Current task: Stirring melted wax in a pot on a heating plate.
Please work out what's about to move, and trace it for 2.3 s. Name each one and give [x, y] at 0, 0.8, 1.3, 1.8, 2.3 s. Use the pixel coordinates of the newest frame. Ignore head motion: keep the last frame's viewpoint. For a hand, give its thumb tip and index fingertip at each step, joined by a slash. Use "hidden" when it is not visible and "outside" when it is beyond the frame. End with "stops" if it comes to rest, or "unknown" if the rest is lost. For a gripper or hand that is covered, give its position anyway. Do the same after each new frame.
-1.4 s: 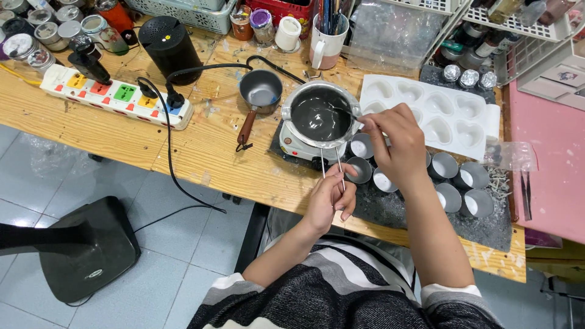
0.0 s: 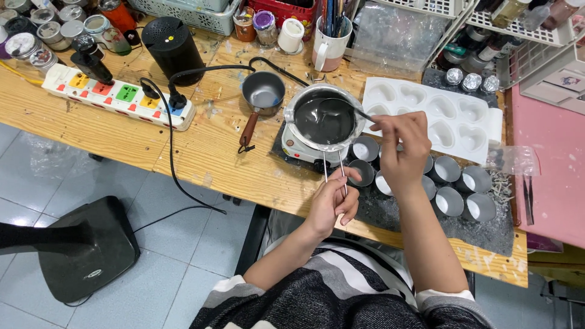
metal spoon: [355, 111] [342, 126] [350, 134] [350, 138] [350, 143]
right hand: [385, 118]/[377, 116] [385, 116]/[371, 119] [399, 124]/[385, 127] [393, 144]/[382, 143] [389, 153]/[378, 151]

